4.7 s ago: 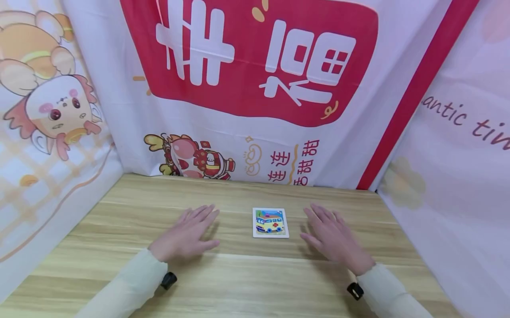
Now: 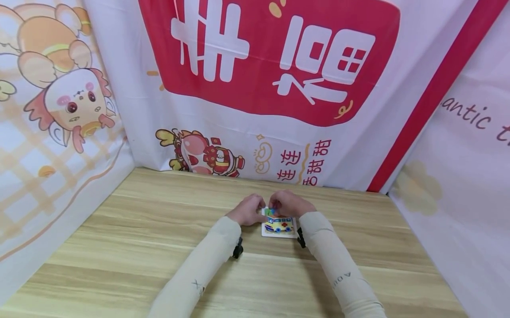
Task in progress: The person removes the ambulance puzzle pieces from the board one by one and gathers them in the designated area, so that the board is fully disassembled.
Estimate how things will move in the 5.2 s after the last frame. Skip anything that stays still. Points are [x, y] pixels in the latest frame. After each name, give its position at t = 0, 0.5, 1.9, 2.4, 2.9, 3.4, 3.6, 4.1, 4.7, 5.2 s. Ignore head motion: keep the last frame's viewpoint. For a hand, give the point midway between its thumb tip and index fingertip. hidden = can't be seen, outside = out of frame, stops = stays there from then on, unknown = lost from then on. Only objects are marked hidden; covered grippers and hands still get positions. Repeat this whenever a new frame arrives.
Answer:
green tree corner puzzle piece: [269, 212] [270, 212] [308, 211] [316, 221] stops
right hand: [269, 212] [269, 212] [307, 207] [314, 216] [311, 214] [283, 210] [278, 213] [277, 214] [279, 214] [278, 209]

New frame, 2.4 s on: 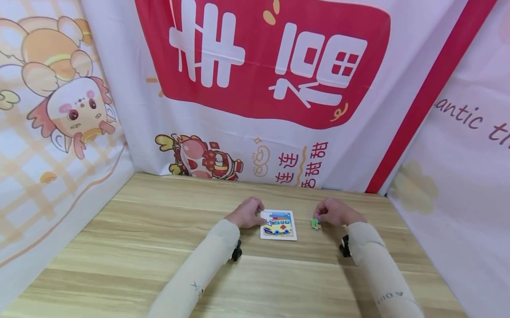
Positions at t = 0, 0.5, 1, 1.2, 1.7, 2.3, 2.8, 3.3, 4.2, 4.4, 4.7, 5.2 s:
blue and red edge puzzle piece: [278, 216] [278, 216] [278, 216] [278, 216] [275, 215] [277, 216] [276, 213] [279, 212] [333, 221] [333, 224] stops
right hand: [313, 218] [310, 217] [282, 213] [277, 216] [276, 217] [278, 216] [277, 211] [279, 209] [331, 218] [332, 219] [332, 220] [324, 218]

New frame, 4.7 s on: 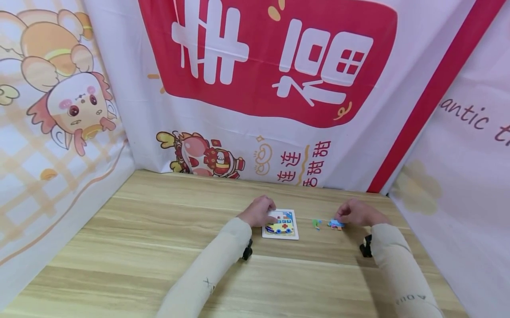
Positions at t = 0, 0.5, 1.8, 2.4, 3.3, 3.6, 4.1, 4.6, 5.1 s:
blue corner puzzle piece: [288, 216] [288, 216] [288, 216] [288, 215] [296, 209] [315, 209] [353, 223] [357, 227] [356, 228]
right hand: [334, 220] [326, 217] [285, 218] [286, 217] [294, 205] [314, 206] [351, 219] [354, 224] [351, 224]

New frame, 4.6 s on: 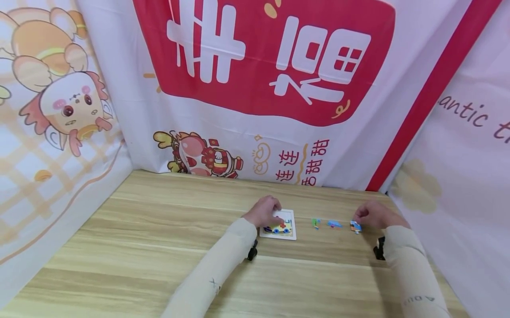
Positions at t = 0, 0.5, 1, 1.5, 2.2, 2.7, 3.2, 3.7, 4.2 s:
ambulance windshield puzzle piece: hidden hidden hidden [269, 222] [267, 220] [268, 220] [268, 220] [281, 218] [312, 225]
left hand: [279, 216] [278, 216] [275, 212] [264, 215] [263, 221] stops
right hand: [353, 222] [349, 222] [318, 213] [277, 218] [268, 222] [268, 221] [268, 217] [281, 213] [312, 221]

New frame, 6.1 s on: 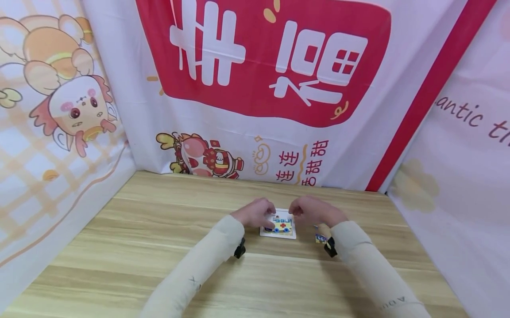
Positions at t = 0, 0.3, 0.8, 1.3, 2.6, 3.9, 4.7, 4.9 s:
yellow ambulance center puzzle piece: [278, 222] [278, 222] [278, 221] [278, 221] [297, 221] [337, 238] stops
right hand: [289, 217] [280, 218] [278, 219] [278, 217] [296, 215] [335, 234] [308, 224] [297, 220]

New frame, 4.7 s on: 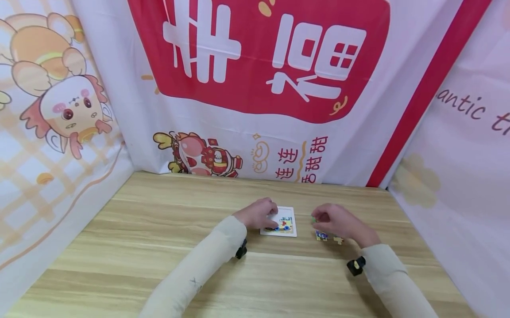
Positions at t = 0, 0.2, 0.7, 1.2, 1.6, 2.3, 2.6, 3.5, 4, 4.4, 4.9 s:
ambulance rear window puzzle piece: [288, 220] [288, 220] [288, 220] [287, 220] [288, 219] [298, 217] [318, 219] [360, 237] stops
right hand: [308, 222] [297, 217] [284, 220] [285, 221] [286, 217] [300, 214] [320, 217] [360, 234] [357, 234] [328, 223] [280, 218]

